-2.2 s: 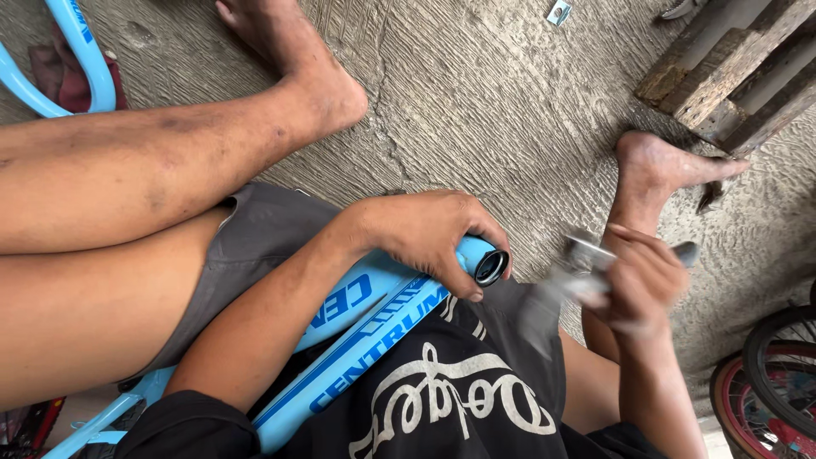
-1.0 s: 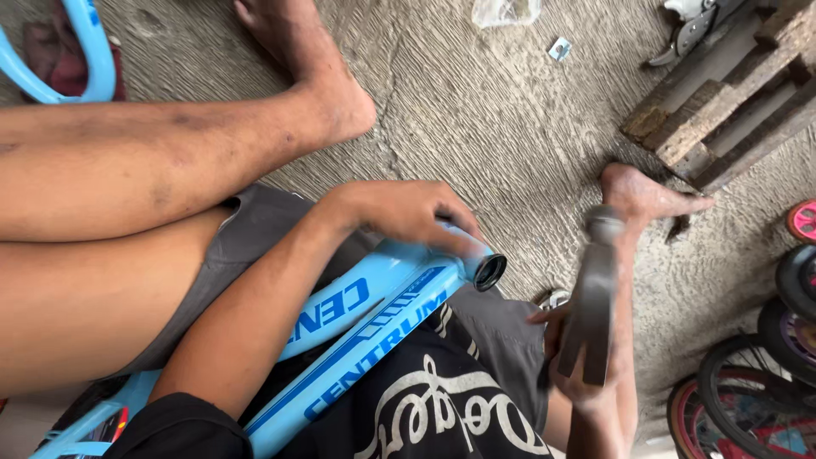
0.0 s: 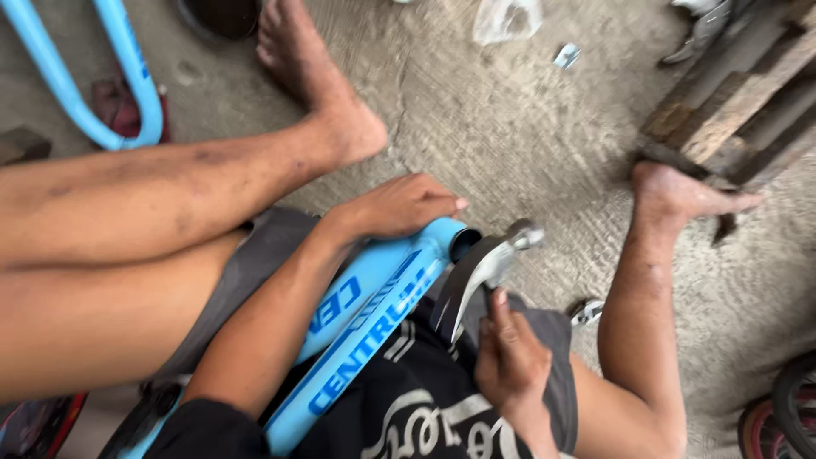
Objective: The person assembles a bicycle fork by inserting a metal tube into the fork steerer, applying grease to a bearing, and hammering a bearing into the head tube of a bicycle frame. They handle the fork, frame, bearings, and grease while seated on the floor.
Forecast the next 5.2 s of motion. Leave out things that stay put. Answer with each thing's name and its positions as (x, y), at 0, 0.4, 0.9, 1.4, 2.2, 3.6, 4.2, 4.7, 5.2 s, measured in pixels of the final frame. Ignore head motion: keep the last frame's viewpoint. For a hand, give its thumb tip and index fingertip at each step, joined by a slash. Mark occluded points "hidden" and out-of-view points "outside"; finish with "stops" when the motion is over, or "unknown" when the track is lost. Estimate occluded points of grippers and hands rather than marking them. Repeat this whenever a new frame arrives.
claw hammer with black grip: (485, 283) (559, 343) (568, 347) (520, 306) (526, 334) (477, 290) (480, 287) (474, 282) (504, 315)
left hand: (467, 205)/(436, 228) (471, 215)/(437, 233) (472, 218)/(440, 238) (469, 221)/(444, 236) (467, 222)/(442, 238) (467, 222)/(449, 234) (467, 230)/(450, 243) (466, 225)/(454, 239) (463, 231)/(439, 245)
right hand: (763, 203)/(736, 126) (758, 203)/(727, 137) (752, 146)/(749, 108) (519, 338)/(543, 319) (502, 332)/(512, 309) (485, 324)/(492, 301) (485, 324)/(494, 300) (482, 324)/(493, 297) (488, 334)/(501, 312)

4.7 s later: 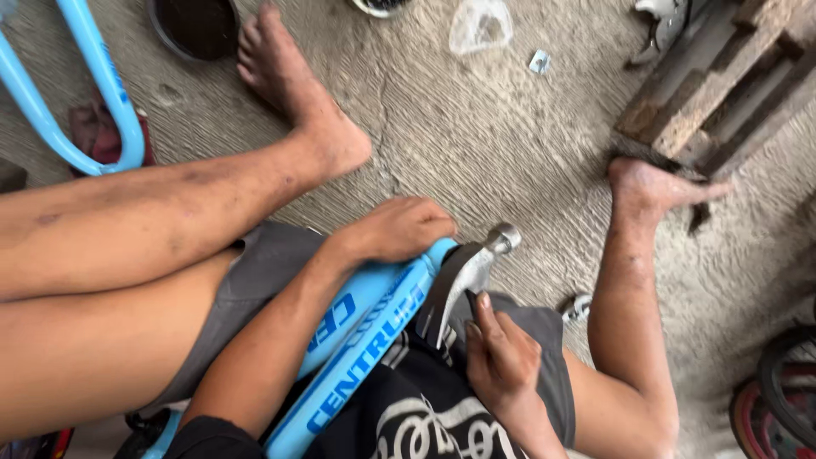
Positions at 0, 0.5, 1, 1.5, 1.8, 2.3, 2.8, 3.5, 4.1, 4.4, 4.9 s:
claw hammer with black grip: (468, 283) (499, 314) (562, 358) (528, 326) (458, 282) (501, 219) (489, 257) stops
light blue Centrum bicycle frame: (357, 334) (357, 343) (354, 341) (352, 338) (349, 338) (307, 377) (240, 393) (199, 385) (195, 329) (213, 291) (274, 246)
left hand: (456, 229)/(445, 243) (454, 235)/(431, 249) (453, 232)/(424, 247) (450, 232)/(427, 243) (451, 229)/(442, 238) (384, 242)/(371, 264) (374, 255)/(334, 303) (232, 177)/(280, 179) (151, 386)/(90, 372) (123, 389)/(111, 375) (198, 299)/(184, 276)
right hand: (478, 324)/(487, 297) (485, 334)/(496, 311) (498, 350)/(509, 330) (498, 349)/(508, 327) (474, 322)/(479, 294) (485, 240)/(499, 201) (367, 301)/(364, 252) (242, 371)/(245, 331) (259, 273)/(261, 240) (296, 199)/(282, 184) (387, 160)/(353, 158)

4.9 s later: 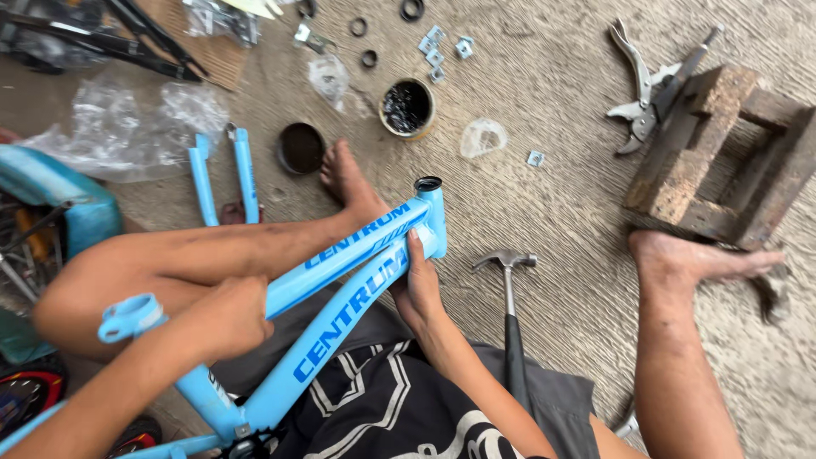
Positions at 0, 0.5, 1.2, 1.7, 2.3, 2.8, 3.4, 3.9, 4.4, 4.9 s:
claw hammer with black grip: (511, 319) (511, 319) (511, 319) (511, 319) (512, 339) (647, 311) (567, 356) (566, 355) (599, 375) (609, 366)
light blue Centrum bicycle frame: (325, 293) (334, 295) (343, 327) (337, 353) (390, 394) (393, 385) (399, 389) stops
left hand: (266, 324)/(261, 307) (275, 321)/(267, 307) (258, 366)/(296, 331) (382, 334)/(390, 300) (393, 413)/(409, 376) (393, 402)/(419, 362) (397, 406)/(427, 360) (399, 420)/(429, 368) (395, 415)/(428, 367) (398, 410)/(426, 360)
right hand: (416, 234)/(394, 236) (424, 240)/(403, 242) (436, 293)/(418, 288) (431, 335)/(420, 323) (497, 311)/(523, 297) (619, 331)/(605, 338) (566, 381)/(605, 372) (565, 375)/(609, 368) (578, 378)/(621, 364) (612, 377)/(642, 367)

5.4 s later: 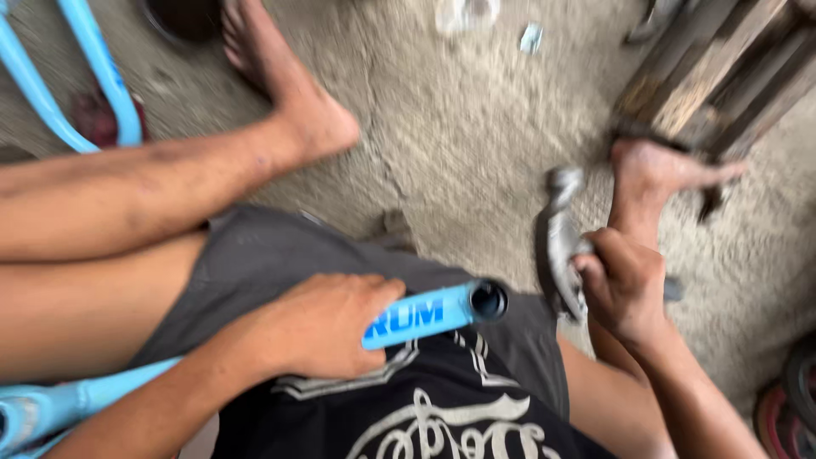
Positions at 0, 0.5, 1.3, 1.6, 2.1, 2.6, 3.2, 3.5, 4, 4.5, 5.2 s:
claw hammer with black grip: (574, 251) (511, 168) (495, 178) stops
light blue Centrum bicycle frame: (376, 328) (378, 329) (438, 291) (452, 279) hidden hidden hidden (321, 334) (321, 334) (321, 334) (362, 333)
thin metal bearing race ring: hidden hidden outside outside outside outside (506, 38) hidden hidden hidden hidden
left hand: (379, 348)/(385, 306) (367, 359)/(368, 296) outside outside outside outside outside outside (237, 301)/(251, 264) (380, 153)/(383, 132) (399, 365)/(392, 317)
right hand: (572, 250)/(586, 249) (492, 141)/(505, 151) outside outside outside outside (512, 29)/(504, 21) (455, 121)/(451, 104) (519, 237)/(517, 216) (619, 394)/(633, 390) (643, 119)/(692, 102)

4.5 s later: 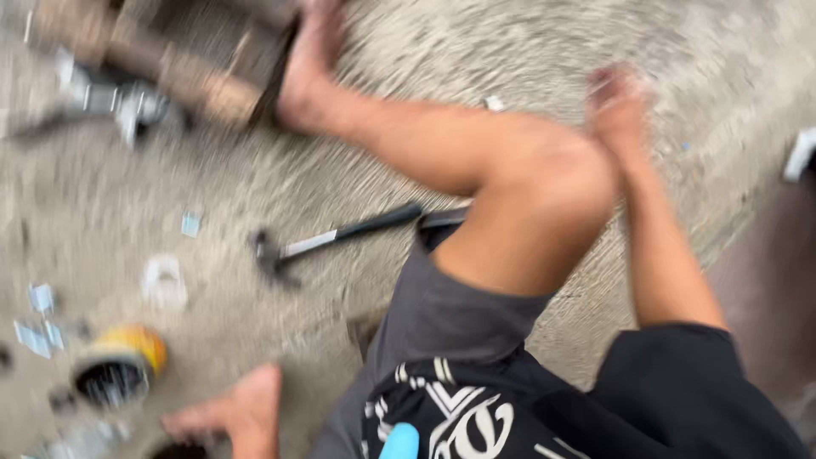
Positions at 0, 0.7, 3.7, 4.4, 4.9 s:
light blue Centrum bicycle frame: (399, 444) (406, 424) outside stops
light blue bicycle fork: outside outside outside outside (44, 419)
left hand: (255, 375)/(250, 357) outside/(347, 442) outside outside outside/(14, 451)
right hand: (595, 95)/(595, 73) (251, 99)/(232, 47) (128, 197)/(102, 194) outside outside

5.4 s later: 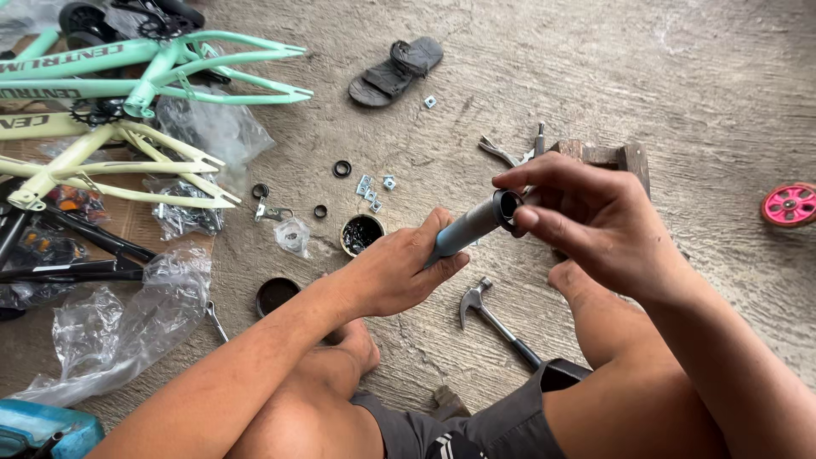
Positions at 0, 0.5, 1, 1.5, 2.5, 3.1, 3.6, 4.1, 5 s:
light blue Centrum bicycle frame: (105, 439) (105, 439) (105, 439) (105, 439) (105, 439) (105, 439) (105, 439) (105, 439) (266, 447)
light blue bicycle fork: (453, 237) (452, 243) (424, 236) (359, 224) (318, 260) (270, 294) (248, 316) (370, 305) hidden
thin metal bearing race ring: (507, 213) (469, 232) (440, 233) hidden hidden hidden hidden hidden hidden
left hand: (466, 258)/(449, 239) (469, 266)/(456, 229) (445, 256)/(453, 209) (370, 222)/(363, 204) (326, 264)/(324, 251) (242, 281)/(244, 279) (260, 379)/(265, 376) (355, 440)/(352, 438) (294, 439)/(309, 430)
right hand: (519, 219)/(499, 185) (497, 251)/(484, 194) (445, 241)/(433, 206) (367, 206)/(353, 173) (395, 228)/(399, 216) (375, 219)/(379, 206) (402, 263)/(403, 240) outside outside

